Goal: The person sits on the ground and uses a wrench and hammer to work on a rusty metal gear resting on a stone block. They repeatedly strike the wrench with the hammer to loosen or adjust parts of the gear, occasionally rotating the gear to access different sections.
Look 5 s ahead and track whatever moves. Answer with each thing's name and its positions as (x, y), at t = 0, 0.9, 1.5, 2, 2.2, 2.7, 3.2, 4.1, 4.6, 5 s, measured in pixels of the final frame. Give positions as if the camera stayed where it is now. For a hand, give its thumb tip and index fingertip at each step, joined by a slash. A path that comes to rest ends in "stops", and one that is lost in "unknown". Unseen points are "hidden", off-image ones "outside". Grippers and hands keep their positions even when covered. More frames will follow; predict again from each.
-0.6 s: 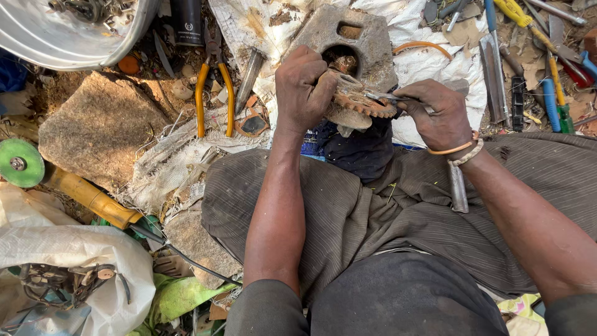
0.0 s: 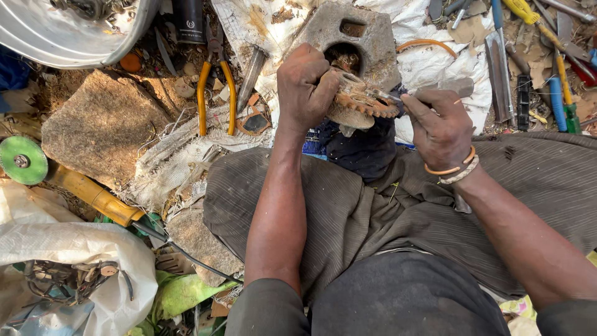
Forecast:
rusty metal sprocket gear: (358, 99) (358, 101) (358, 105) (354, 102) (359, 99) (355, 105) (357, 101) (352, 79) stops
silver combination wrench: (415, 108) (416, 114) (418, 110) (430, 122) (438, 126) (413, 152) (423, 145) (421, 121) (415, 101) (414, 102)
left hand: (334, 74)/(319, 83) (335, 77)/(321, 87) (334, 77)/(315, 91) (335, 79)/(319, 89) (335, 77)/(319, 87) (349, 113)/(340, 114) (331, 74)/(311, 41) (346, 47)/(336, 24) stops
right hand: (406, 111)/(404, 97) (402, 115)/(395, 106) (393, 109)/(382, 98) (407, 116)/(382, 97) (410, 121)/(406, 105) (395, 124)/(398, 117) (394, 127)/(414, 103) (388, 119)/(391, 102) (381, 106)/(377, 90) (378, 111)/(376, 95)

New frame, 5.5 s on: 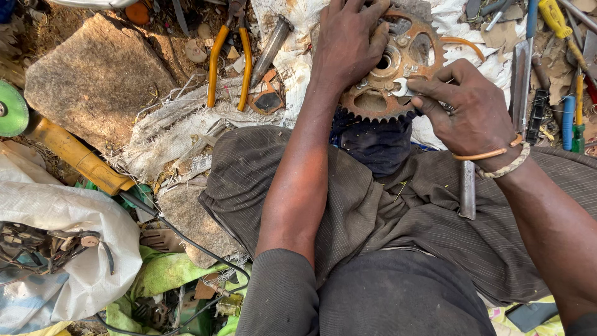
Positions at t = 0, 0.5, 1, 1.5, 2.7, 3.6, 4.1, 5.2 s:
silver combination wrench: (452, 106) (461, 89) (481, 98) (476, 63) (469, 62) (472, 70) (478, 85) (458, 81)
left hand: (385, 27)/(383, 0) (380, 23)/outside (374, 13)/outside (373, 9)/(370, 6) (368, 19)/outside (376, 15)/(364, 10) (381, 16)/(367, 8) (373, 13)/(361, 7)
right hand: (412, 106)/(411, 89) (415, 92)/(406, 81) (461, 86)/(467, 68) (436, 62)/(437, 49) (429, 52)/(434, 44) (469, 68)/(468, 68) (464, 84)/(465, 76) (445, 83)/(428, 65)

